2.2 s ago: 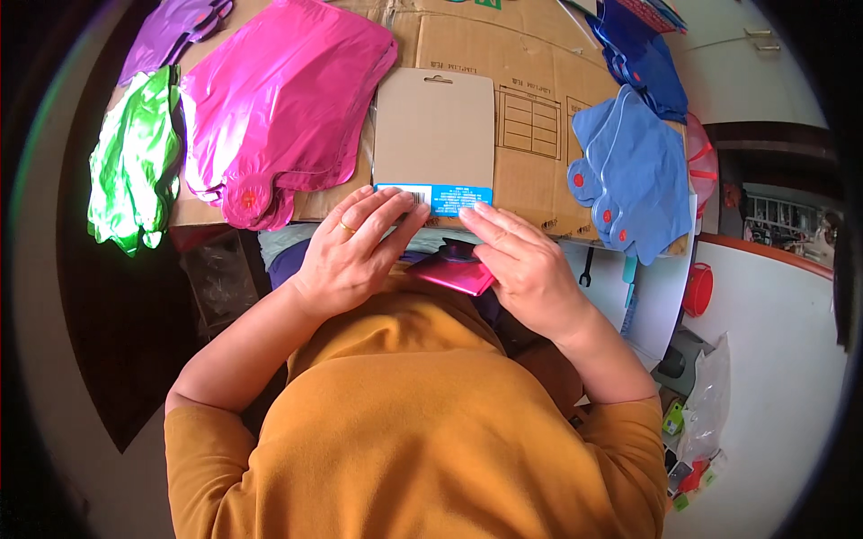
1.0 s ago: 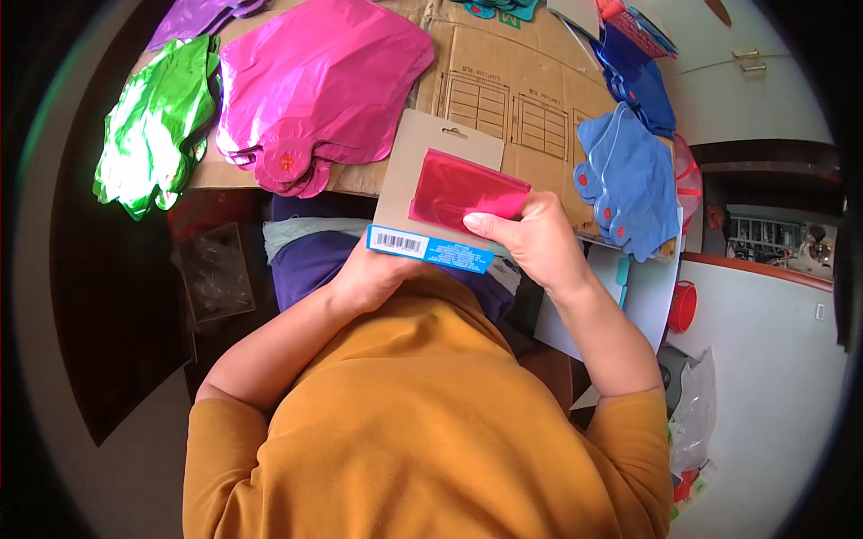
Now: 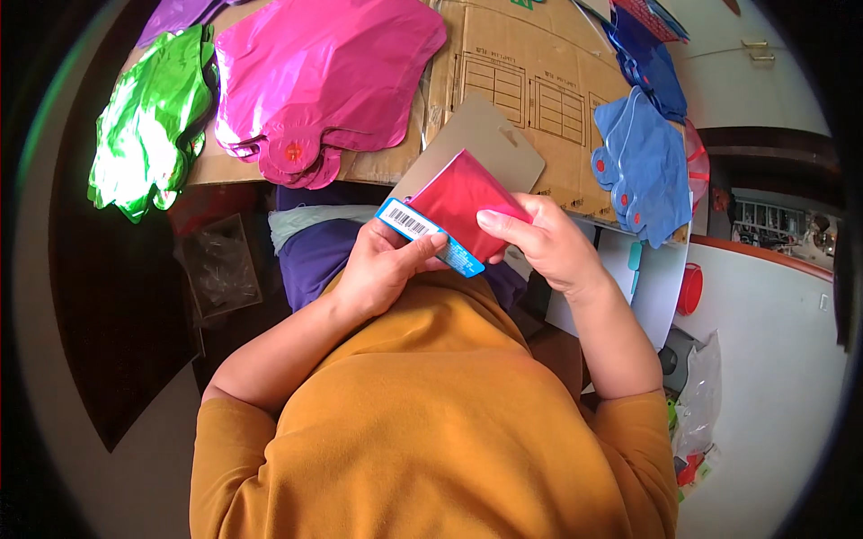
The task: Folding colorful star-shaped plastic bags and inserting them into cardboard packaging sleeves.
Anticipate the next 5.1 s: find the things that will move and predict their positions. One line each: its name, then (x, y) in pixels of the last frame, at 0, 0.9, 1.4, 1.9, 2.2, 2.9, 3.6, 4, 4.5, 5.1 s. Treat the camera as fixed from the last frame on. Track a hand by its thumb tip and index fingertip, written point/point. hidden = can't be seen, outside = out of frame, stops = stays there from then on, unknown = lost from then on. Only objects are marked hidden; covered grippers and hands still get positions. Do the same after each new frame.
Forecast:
cardboard backing card with blue barcode flap: (461, 186) (458, 171) (463, 170) (464, 171) (466, 173) (465, 168) (488, 87) (489, 69) stops
folded pink foil balloon: (467, 205) (443, 190) (432, 195) (429, 192) (428, 191) (451, 180) (478, 104) (479, 86) (483, 85) (486, 88)
plain brown cardboard card: hidden hidden hidden hidden hidden outside outside outside (588, 4) (588, 4)
left hand: (438, 232)/(443, 222) (443, 218)/(448, 213) (444, 211)/(451, 201) (410, 182)/(439, 183) (435, 210)/(448, 208) (437, 213)/(446, 214) (446, 130)/(460, 136) (448, 107)/(460, 104) stops
right hand: (480, 216)/(469, 224) (463, 235)/(457, 163) (451, 245)/(424, 167) (448, 232)/(422, 168) (448, 237)/(423, 166) (481, 200)/(461, 157) (589, 16)/(588, 1) (615, 33)/(612, 28) outside outside

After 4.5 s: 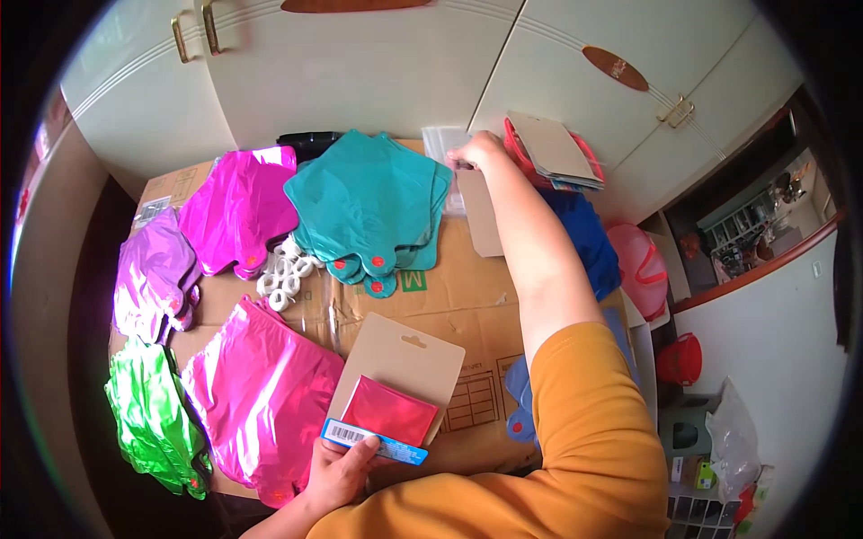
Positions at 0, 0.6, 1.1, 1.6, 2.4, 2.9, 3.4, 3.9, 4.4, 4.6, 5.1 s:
cardboard backing card with blue barcode flap: (394, 388) (397, 390) (396, 390) (403, 394) (331, 481) (398, 478) (403, 484) (472, 505) (435, 493) (431, 492) (438, 481)
folded pink foil balloon: (390, 411) (393, 413) (390, 414) (398, 422) (331, 494) (398, 486) (408, 496) (478, 515) (448, 500) (444, 498) (450, 487)
clear plastic packaging bag: (449, 148) (446, 149) (449, 148) (493, 121) (410, 474) (409, 472) (407, 470) (406, 469) (414, 423) (414, 419) (417, 415)
left hand: (369, 436)/(377, 438) (370, 440)/(380, 440) (370, 439)/(380, 441) (378, 451)/(384, 451) (325, 517)/(332, 514) (390, 506)/(396, 500) (394, 508)/(398, 501) (381, 483)/(377, 473) (386, 430)/(384, 431) stops
right hand: (454, 151)/(469, 155) (454, 159)/(464, 157) (454, 140)/(462, 145) (505, 82)/(502, 84) (397, 382)/(415, 376) (417, 497)/(407, 494) (431, 501)/(421, 501) (490, 521)/(484, 515) (468, 502)/(464, 500) (464, 501)/(461, 498) (467, 494)/(460, 487)

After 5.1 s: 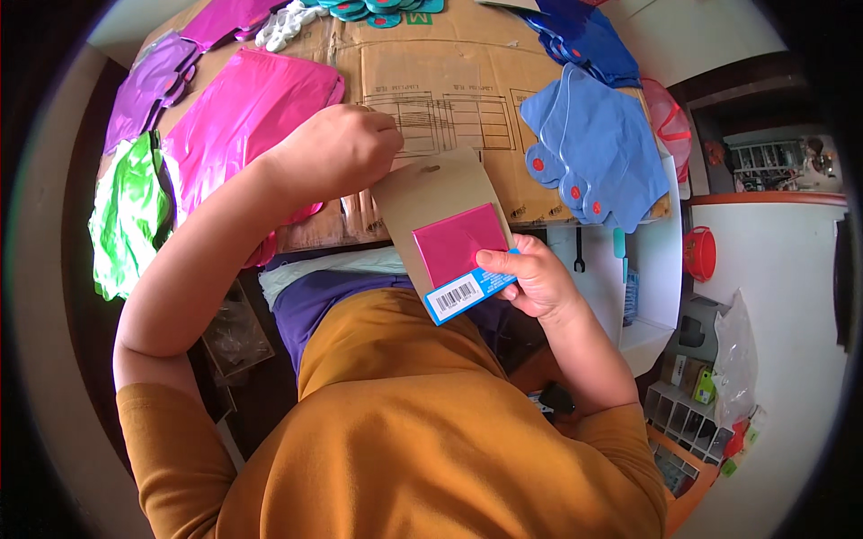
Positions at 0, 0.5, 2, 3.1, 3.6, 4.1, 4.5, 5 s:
cardboard backing card with blue barcode flap: (445, 234) (446, 238) (417, 228) (408, 232) (406, 226) (403, 214) (404, 193) (402, 198)
folded pink foil balloon: (460, 244) (453, 250) (436, 239) (420, 243) (412, 238) (409, 226) (410, 214) (411, 210)
clear plastic packaging bag: (421, 132) (431, 134) (411, 177) (401, 185) (401, 188) (400, 188) (400, 175) (398, 174)
left hand: (380, 158)/(381, 148) (389, 174)/(386, 169) (415, 214)/(429, 193) (380, 247)/(397, 222) (389, 261)/(402, 254) (350, 250)/(394, 237) (389, 244)/(416, 240) (384, 261)/(405, 251)
right hand: (483, 253)/(473, 249) (471, 262)/(466, 265) (433, 255)/(429, 253) (428, 258)/(427, 247) (428, 257)/(442, 246) (446, 277)/(434, 256) (447, 256)/(434, 236) (442, 261)/(433, 238)

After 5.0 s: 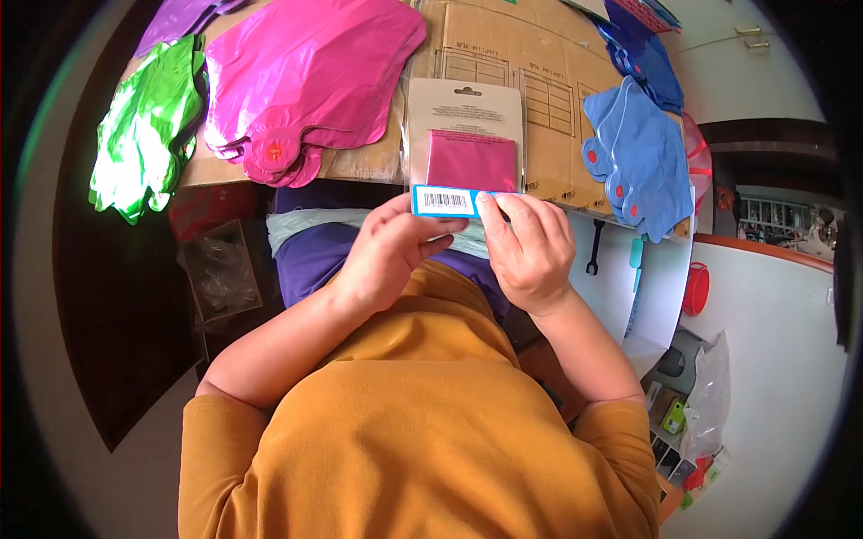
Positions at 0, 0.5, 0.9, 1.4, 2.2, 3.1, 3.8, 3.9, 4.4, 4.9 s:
cardboard backing card with blue barcode flap: (465, 148) (479, 153) (479, 160) (473, 150) (464, 153) (462, 151) (470, 148) (471, 145) (467, 145) (474, 147)
folded pink foil balloon: (472, 162) (478, 171) (478, 177) (475, 164) (466, 169) (463, 165) (474, 158) (475, 157) (490, 158) (484, 156)
clear plastic packaging bag: (465, 124) (480, 133) (484, 141) (478, 138) (468, 144) (466, 146) (472, 148) (472, 144) (468, 147) (476, 148)
left hand: (432, 208)/(455, 203) (432, 207)/(449, 207) (427, 206)/(439, 212) (440, 209)/(442, 206) (439, 210)/(439, 207) (437, 206)/(442, 205) (452, 215)/(455, 211) (450, 215)/(455, 213) (489, 167)/(509, 103) (467, 147)/(471, 120)
right hand: (492, 220)/(490, 194) (508, 216)/(528, 199) (505, 214)/(492, 231) (506, 209)/(493, 231) (498, 212)/(486, 223) (495, 212)/(484, 226) (493, 220)/(482, 214) stops

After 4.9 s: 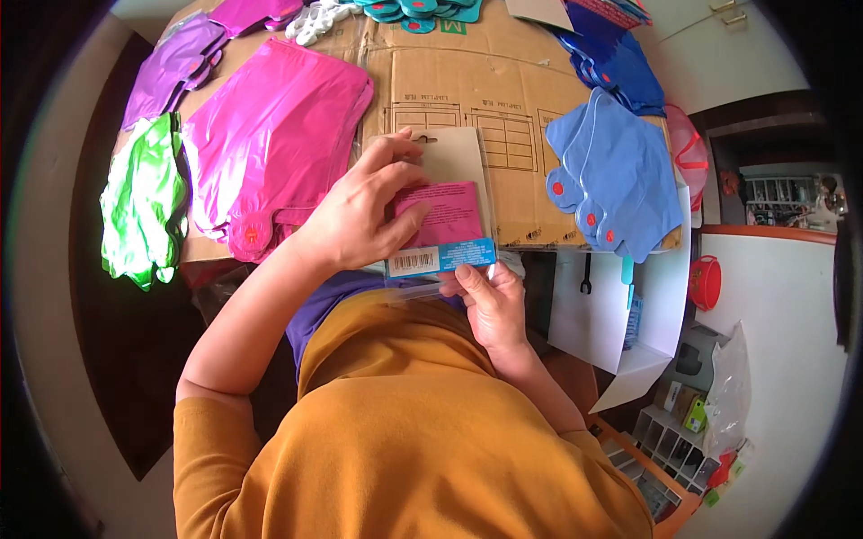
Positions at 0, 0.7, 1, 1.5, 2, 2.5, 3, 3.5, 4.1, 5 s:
cardboard backing card with blue barcode flap: (434, 201) (433, 203) (435, 195) (437, 186) (439, 169) stops
folded pink foil balloon: (440, 213) (436, 215) (454, 208) (458, 200) (447, 179) stops
clear plastic packaging bag: (434, 203) (433, 206) (435, 197) (438, 189) (439, 169) stops
thin white straw: hidden hidden hidden hidden hidden hidden (515, 263) (502, 237) (492, 182) (491, 184)
left hand: (421, 208)/(423, 179) (397, 213)/(427, 129) (435, 236)/(449, 189) (465, 222)/(459, 141) (437, 240)/(455, 200) (432, 234)/(442, 206) (428, 231)/(443, 214) (434, 227)/(445, 214) (432, 229)/(454, 213) (422, 224)/(452, 212)
right hand: (462, 267)/(454, 260) (449, 272)/(442, 271) (450, 266)/(442, 267) (445, 257)/(437, 257) (501, 267)/(491, 277) (556, 46)/(559, 48) (544, 291)/(550, 282) (496, 272)/(503, 262) (498, 217)/(509, 207) (506, 251)/(513, 238)

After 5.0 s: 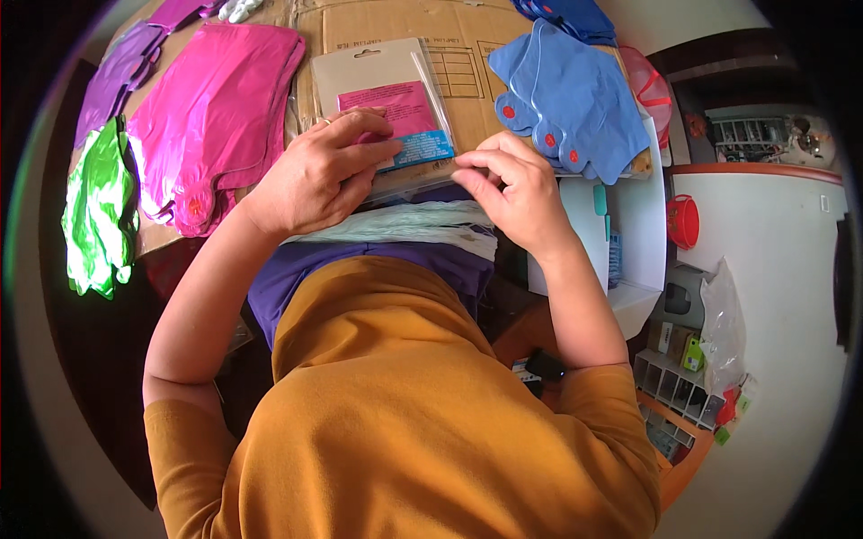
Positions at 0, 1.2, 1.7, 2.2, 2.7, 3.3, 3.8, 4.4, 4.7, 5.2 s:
cardboard backing card with blue barcode flap: (380, 108) (380, 108) (380, 108) (380, 108) (380, 108) (381, 123) (387, 146) (366, 185) (655, 168) hidden
folded pink foil balloon: (388, 110) (388, 110) (388, 110) (388, 110) (388, 110) (382, 132) (385, 154) (367, 192) (642, 180) hidden
clear plastic packaging bag: (382, 113) (381, 115) (383, 116) (385, 116) (380, 117) (378, 122) (385, 146) (366, 185) (659, 169) hidden
thin white straw: (430, 93) (430, 93) (430, 93) (430, 93) (430, 93) (420, 107) (429, 141) (420, 174) hidden hidden
thin adhesive liner strip: (411, 186) (405, 230) hidden hidden hidden hidden hidden hidden hidden hidden
left hand: (365, 163)/(395, 145) (356, 168)/(394, 142) (355, 167)/(381, 156) (347, 222)/(370, 168) (347, 185)/(339, 169) (339, 212)/(369, 177) (335, 217)/(355, 185) (375, 268)/(393, 252) (258, 235)/(262, 229) (286, 190)/(286, 169)
right hand: (461, 180)/(467, 164) (470, 242)/(475, 207) (471, 221)/(483, 214) (524, 230)/(512, 204) (435, 175)/(447, 164) (468, 158)/(482, 165) (411, 195)/(413, 222) (409, 226)/(407, 259) (639, 225)/(629, 222) (604, 224)/(606, 228)

